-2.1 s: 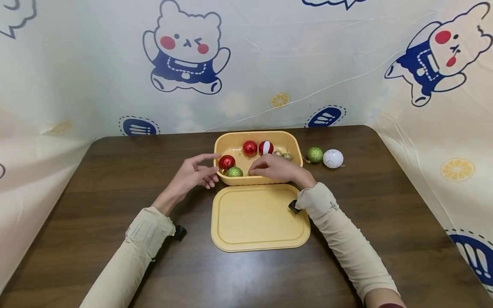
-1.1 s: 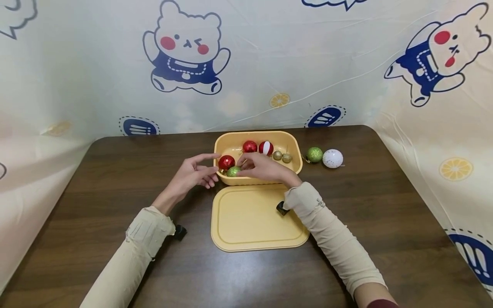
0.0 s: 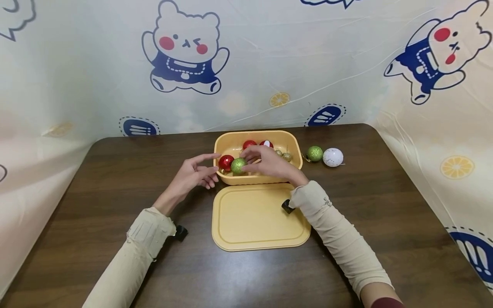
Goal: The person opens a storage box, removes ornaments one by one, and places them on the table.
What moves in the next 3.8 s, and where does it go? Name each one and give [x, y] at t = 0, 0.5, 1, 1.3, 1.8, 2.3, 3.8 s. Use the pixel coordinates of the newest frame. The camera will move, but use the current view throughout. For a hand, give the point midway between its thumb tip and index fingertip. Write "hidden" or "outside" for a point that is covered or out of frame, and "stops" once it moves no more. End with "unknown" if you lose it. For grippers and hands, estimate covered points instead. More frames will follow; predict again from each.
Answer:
green glitter ball ornament: [239, 166] [254, 161] [266, 161] [271, 160] [275, 155] [283, 152] [332, 145]
right hand: [233, 164] [248, 160] [260, 159] [266, 158] [270, 154] [279, 150] [330, 144]

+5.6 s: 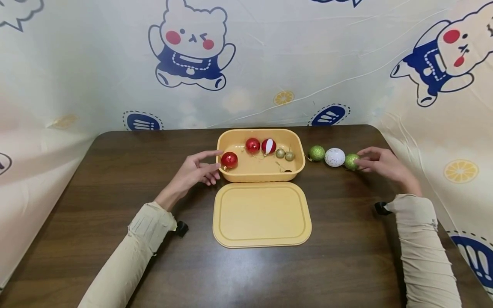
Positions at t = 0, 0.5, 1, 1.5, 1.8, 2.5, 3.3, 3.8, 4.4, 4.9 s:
right hand: [351, 159] [357, 155] [357, 146] [338, 142] [313, 146] [259, 151] [226, 156] [222, 159] [225, 164] [226, 161]

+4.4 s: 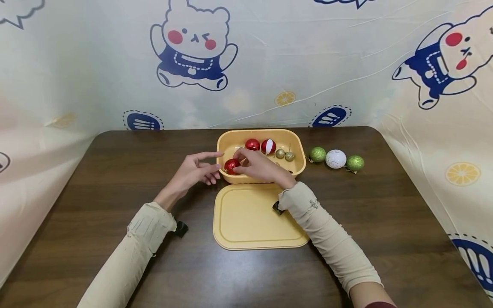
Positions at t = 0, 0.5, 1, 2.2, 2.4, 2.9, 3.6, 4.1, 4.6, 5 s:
shiny red ball ornament: [232, 167] [234, 166] [235, 164] [255, 147] [258, 148] [268, 147] [290, 153] [306, 155] [319, 158] [322, 164]
right hand: [226, 165] [227, 162] [227, 161] [248, 145] [251, 146] [262, 145] [284, 152] [300, 154] [313, 158] [316, 163]

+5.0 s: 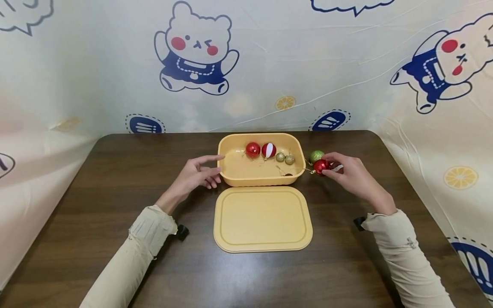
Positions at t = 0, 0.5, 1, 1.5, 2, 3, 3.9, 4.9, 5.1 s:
right hand: [316, 166] [313, 169] [313, 169] [314, 167] [316, 165] [298, 156] [262, 147] [257, 152] [258, 152]

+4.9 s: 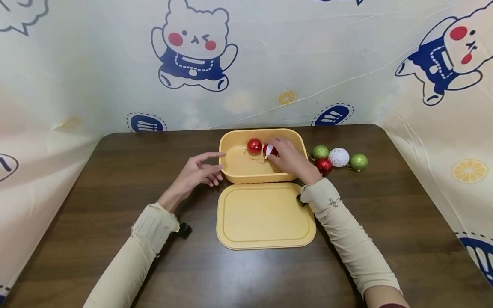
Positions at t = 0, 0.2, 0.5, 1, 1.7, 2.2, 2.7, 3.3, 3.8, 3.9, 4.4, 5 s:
red and white striped ball ornament: [270, 151] [270, 151] [270, 150] [270, 151] [268, 149] [268, 149] [269, 146] [270, 144] [274, 150] [275, 151] [283, 154] [295, 159]
right hand: [259, 149] [259, 148] [259, 148] [259, 149] [257, 148] [256, 148] [257, 146] [259, 144] [262, 150] [264, 151] [272, 155] [285, 161]

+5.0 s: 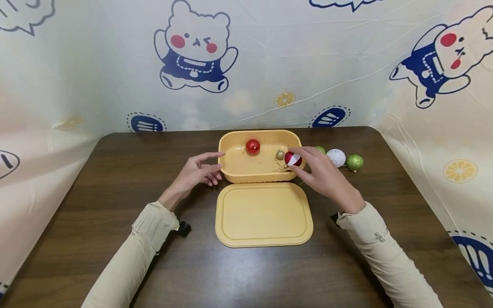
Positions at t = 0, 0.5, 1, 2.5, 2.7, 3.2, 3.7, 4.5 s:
red and white striped ball ornament: [293, 159] [301, 159] [319, 158] [334, 168] [334, 169] [331, 172] stops
right hand: [283, 160] [292, 162] [310, 159] [328, 169] stops

